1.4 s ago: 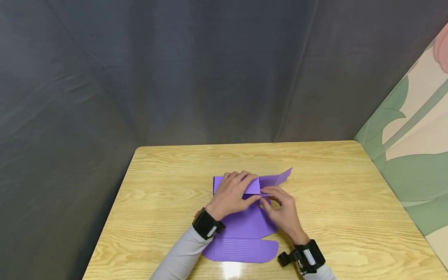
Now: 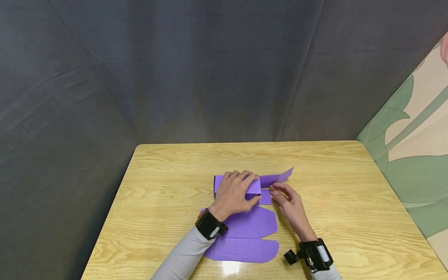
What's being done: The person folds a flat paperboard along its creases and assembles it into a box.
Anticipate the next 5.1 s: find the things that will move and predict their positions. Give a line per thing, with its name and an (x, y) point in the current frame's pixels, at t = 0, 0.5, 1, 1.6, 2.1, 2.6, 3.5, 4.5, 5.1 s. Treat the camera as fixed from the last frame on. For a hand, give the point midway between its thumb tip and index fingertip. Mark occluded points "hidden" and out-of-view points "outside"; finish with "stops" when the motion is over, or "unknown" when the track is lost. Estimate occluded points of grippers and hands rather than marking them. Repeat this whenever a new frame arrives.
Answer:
right hand: (278, 188) (278, 188) (278, 188) (275, 188) (270, 190) (267, 190) (267, 191) (285, 177) (285, 183)

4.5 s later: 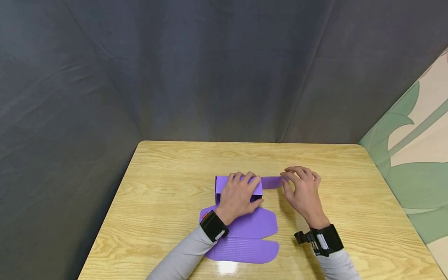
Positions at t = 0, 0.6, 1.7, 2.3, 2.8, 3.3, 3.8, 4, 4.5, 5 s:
left hand: (265, 190) (265, 190) (265, 190) (266, 189) (264, 186) (263, 185) (257, 183) (243, 178) (228, 181) (228, 181)
right hand: (288, 179) (287, 185) (280, 195) (270, 198) stops

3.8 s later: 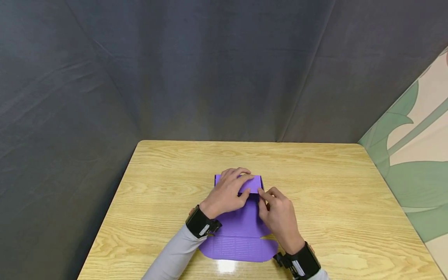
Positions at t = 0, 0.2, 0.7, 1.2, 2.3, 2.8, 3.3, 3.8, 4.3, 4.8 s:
left hand: (257, 183) (242, 177) (228, 180) stops

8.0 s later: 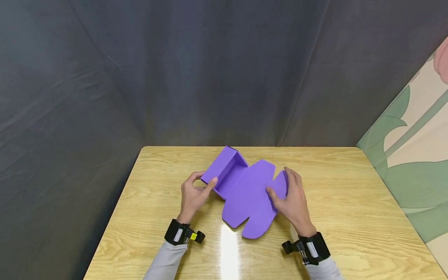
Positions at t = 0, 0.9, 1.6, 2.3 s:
purple paperboard box: (243, 187) (241, 177) (247, 166) (249, 176)
left hand: (218, 177) (215, 176) (223, 182) (226, 185)
right hand: (282, 178) (268, 194) (282, 177) (284, 165)

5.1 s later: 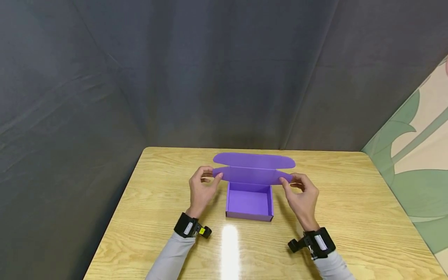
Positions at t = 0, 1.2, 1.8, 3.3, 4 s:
left hand: (224, 173) (228, 184) (231, 184) (234, 183) (235, 186)
right hand: (290, 179) (289, 186) (288, 186) (281, 188) (279, 191)

